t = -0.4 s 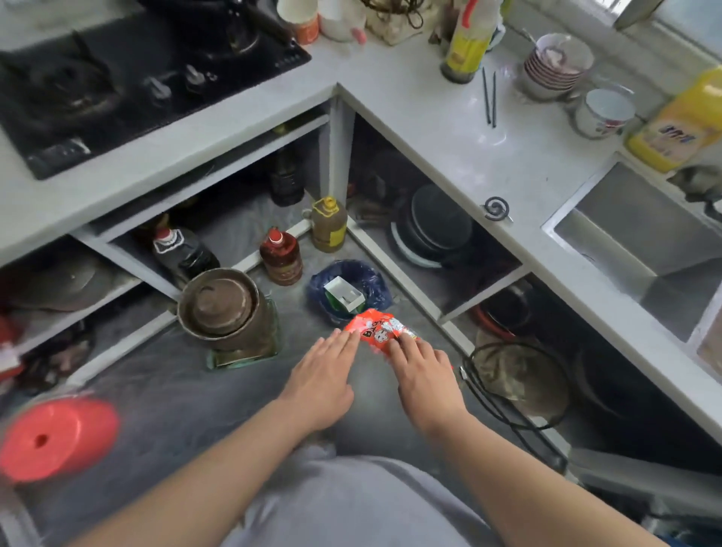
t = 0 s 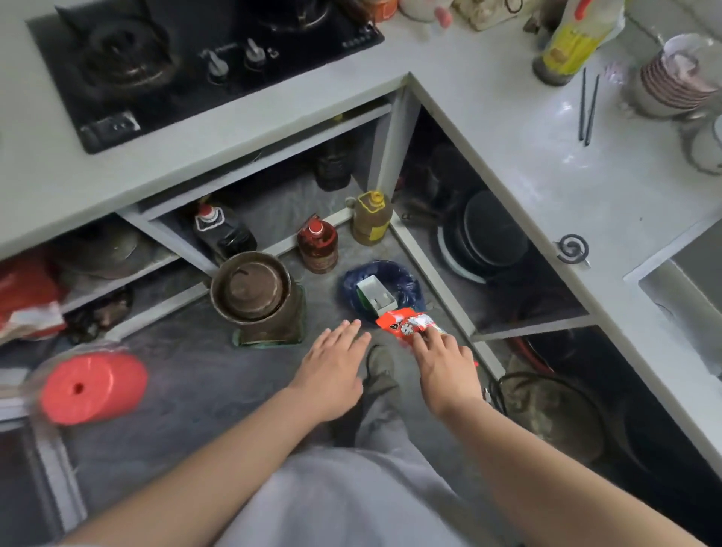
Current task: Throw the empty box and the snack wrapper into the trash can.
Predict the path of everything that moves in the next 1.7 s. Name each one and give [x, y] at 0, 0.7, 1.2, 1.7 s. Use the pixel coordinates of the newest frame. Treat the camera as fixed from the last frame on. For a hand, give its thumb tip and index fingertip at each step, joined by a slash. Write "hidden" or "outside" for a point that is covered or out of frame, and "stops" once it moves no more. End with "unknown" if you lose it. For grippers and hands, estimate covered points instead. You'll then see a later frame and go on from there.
orange-red snack wrapper: [411, 325] [408, 252] [415, 238] [408, 244]
left hand: [359, 370]/[367, 324] [372, 295]/[367, 261] [373, 285]/[365, 253] [381, 285]/[374, 254]
right hand: [433, 368]/[418, 338] [421, 275]/[408, 257] [406, 268]/[399, 245] [412, 273]/[406, 264]

